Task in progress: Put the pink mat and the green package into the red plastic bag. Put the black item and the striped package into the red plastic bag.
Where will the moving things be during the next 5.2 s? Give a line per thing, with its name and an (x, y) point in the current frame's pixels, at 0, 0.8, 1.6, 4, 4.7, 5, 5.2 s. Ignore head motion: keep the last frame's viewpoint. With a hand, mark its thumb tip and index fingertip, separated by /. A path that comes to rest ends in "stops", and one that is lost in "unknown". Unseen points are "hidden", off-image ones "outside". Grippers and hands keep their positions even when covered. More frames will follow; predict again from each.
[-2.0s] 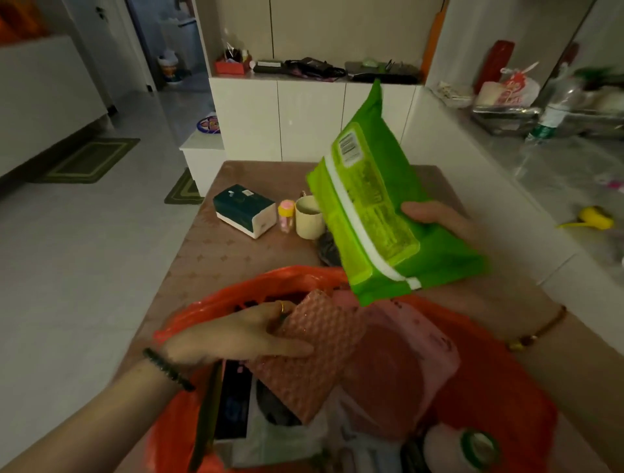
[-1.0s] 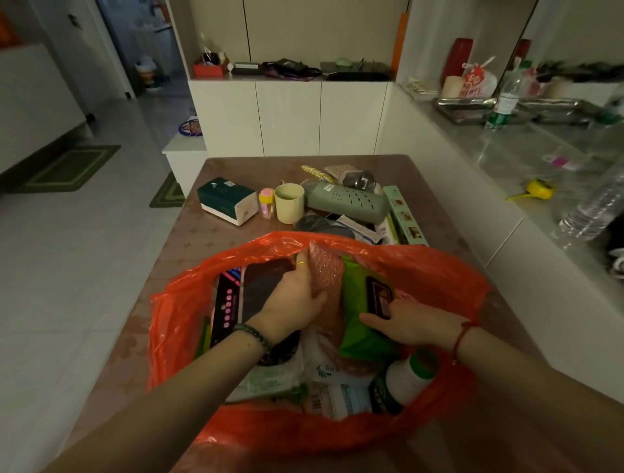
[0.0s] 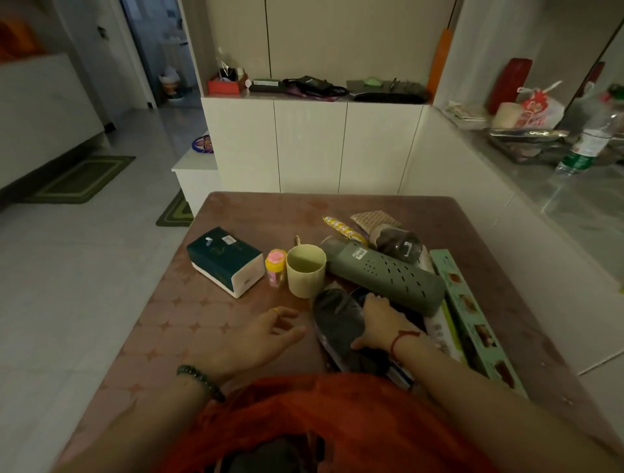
red plastic bag: (327, 429) (327, 429) (327, 429) (360, 433) (369, 456) (347, 448) (347, 448)
black eye mask in clear wrapper: (341, 327) (247, 287) (259, 298) outside outside outside outside
blue and white striped package: (398, 371) (384, 340) (381, 349) outside outside outside outside
left hand: (306, 324)/(302, 311) (254, 289)/(252, 287) (262, 304)/(258, 295) outside unknown
right hand: (349, 346)/(367, 303) (378, 361)/(396, 311) (366, 354)/(384, 319) outside outside outside (443, 397)/(429, 357)

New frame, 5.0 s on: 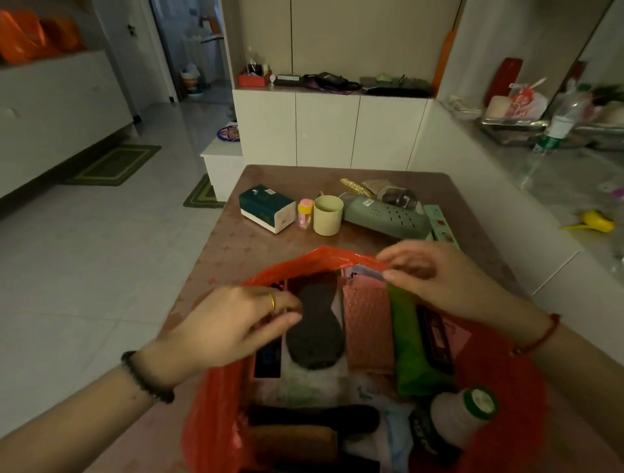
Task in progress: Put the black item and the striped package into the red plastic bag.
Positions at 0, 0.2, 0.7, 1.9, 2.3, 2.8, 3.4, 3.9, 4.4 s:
red plastic bag: (361, 375) (361, 375) (361, 375) (361, 375) (361, 375) (361, 375) (326, 364) (351, 332) (368, 316)
pale green cup: (328, 215) (328, 215) (328, 212) (427, 316) (433, 302) (401, 290) (419, 274) stops
toothpick jar with yellow lid: (305, 214) (305, 214) (305, 214) (320, 284) (379, 364) (400, 429) (373, 418) stops
left hand: (301, 316)/(302, 316) (324, 250)/(328, 239) (314, 223)/(313, 213) (336, 290)/(319, 262) (394, 384)/(387, 347) (415, 441)/(407, 399) (301, 293)/(282, 254) (267, 213)/(272, 217) (271, 204)/(265, 212)
right hand: (379, 275)/(369, 261) (410, 234)/(405, 220) (325, 218)/(332, 185) (433, 300)/(402, 267) (431, 339)/(410, 273) (424, 317)/(377, 286) (477, 278)/(478, 275) (486, 241)/(474, 228) (469, 194)/(457, 200)

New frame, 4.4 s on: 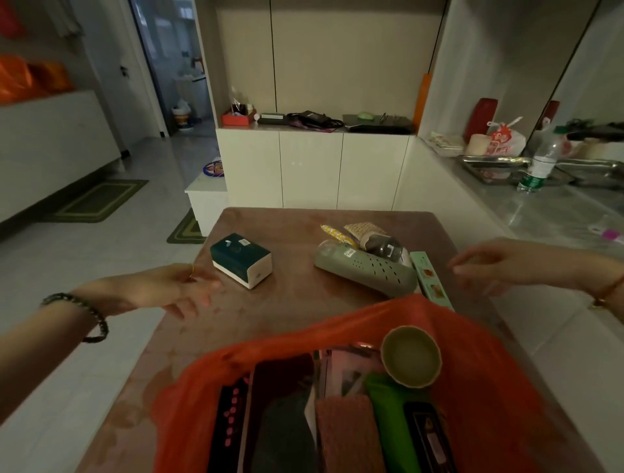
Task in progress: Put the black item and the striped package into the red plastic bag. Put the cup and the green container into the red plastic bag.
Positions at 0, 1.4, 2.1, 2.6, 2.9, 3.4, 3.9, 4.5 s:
red plastic bag: (346, 400) (346, 400) (353, 472) (336, 468) (336, 421) (326, 335) (326, 335) (320, 453)
gray-green perforated container: (366, 269) (341, 284) (334, 428) (217, 442) (217, 431) stops
brown and cream mug: (383, 247) (383, 247) (383, 247) (383, 247) (383, 247) (379, 245) (373, 239) (386, 370)
left hand: (224, 286)/(224, 285) (332, 260)/(338, 262) (209, 358)/(208, 345) (217, 381)/(232, 338) (213, 303)/(226, 310) (297, 232)/(293, 235) (329, 252)/(328, 252) (293, 313)/(280, 304)
right hand: (457, 273)/(444, 273) (341, 356)/(338, 256) outside/(325, 414) (174, 466)/(265, 375) (245, 398)/(255, 390) (379, 248)/(385, 216) (366, 248)/(375, 219) (379, 442)/(385, 308)

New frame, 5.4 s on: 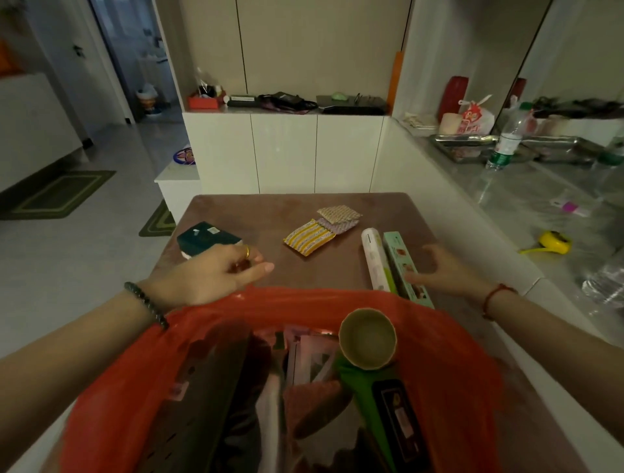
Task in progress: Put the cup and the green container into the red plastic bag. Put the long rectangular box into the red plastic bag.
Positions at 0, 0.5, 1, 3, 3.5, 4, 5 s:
red plastic bag: (288, 385) (292, 397) (296, 408) outside outside outside outside
long green foil box: (407, 268) (406, 273) (438, 221) outside stops
white wrapped roll: (377, 261) (382, 275) (421, 231) outside outside (278, 471) (241, 337)
right hand: (399, 277)/(418, 251) (373, 303)/(398, 280) (422, 277)/(428, 226) (527, 279)/(512, 291) unknown

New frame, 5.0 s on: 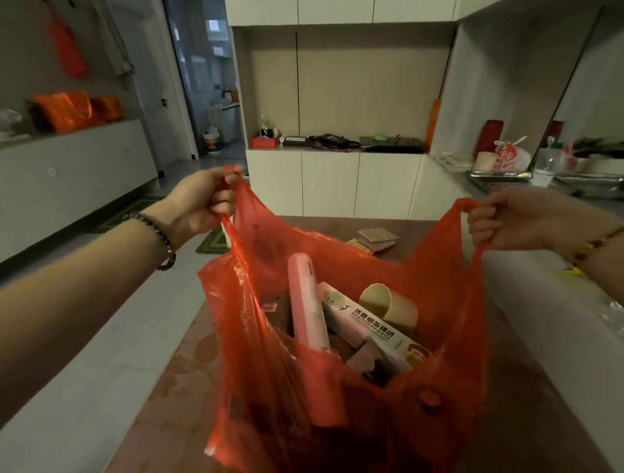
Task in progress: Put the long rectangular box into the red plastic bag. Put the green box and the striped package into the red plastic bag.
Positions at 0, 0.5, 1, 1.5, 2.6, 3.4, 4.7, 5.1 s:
red plastic bag: (346, 351) (337, 325) stops
dark green tissue box: (270, 249) (270, 249) (270, 249) (270, 246) (347, 170) (335, 283) hidden hidden
yellow striped sponge pad: (359, 246) (359, 246) (359, 246) (359, 246) (359, 246) (359, 246) (336, 240) (334, 242)
left hand: (235, 176)/(239, 170) (224, 172)/(236, 176) (231, 204)/(229, 208) (265, 221)/(263, 220) (318, 213)/(309, 188) (264, 232)/(259, 236) (338, 232)/(337, 234) (335, 233)/(333, 235)

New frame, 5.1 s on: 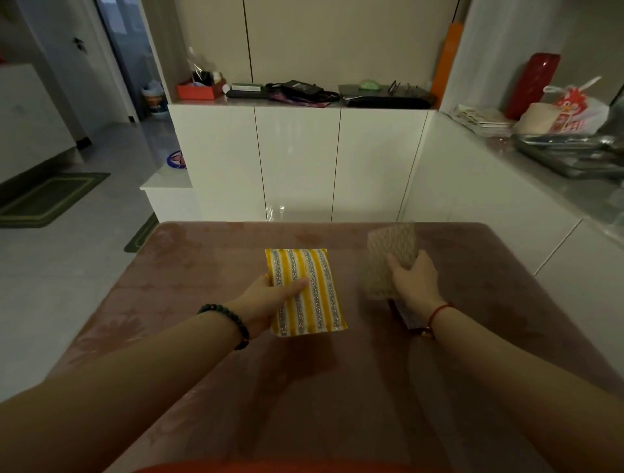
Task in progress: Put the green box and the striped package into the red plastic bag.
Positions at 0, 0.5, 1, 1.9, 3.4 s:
red plastic bag: (302, 468) (302, 468) (302, 468) outside (307, 444)
yellow striped sponge pad: (305, 292) (313, 331) (343, 349) hidden hidden
gold woven sponge pad: (390, 261) (311, 284) (289, 214) hidden hidden
lilac woven sponge pad: (409, 314) (412, 296) hidden hidden hidden
left hand: (306, 284)/(302, 281) (324, 293)/(313, 283) (404, 127)/(319, 204) unknown
right hand: (385, 254)/(399, 255) (402, 288)/(441, 274) (460, 162)/(416, 161) unknown

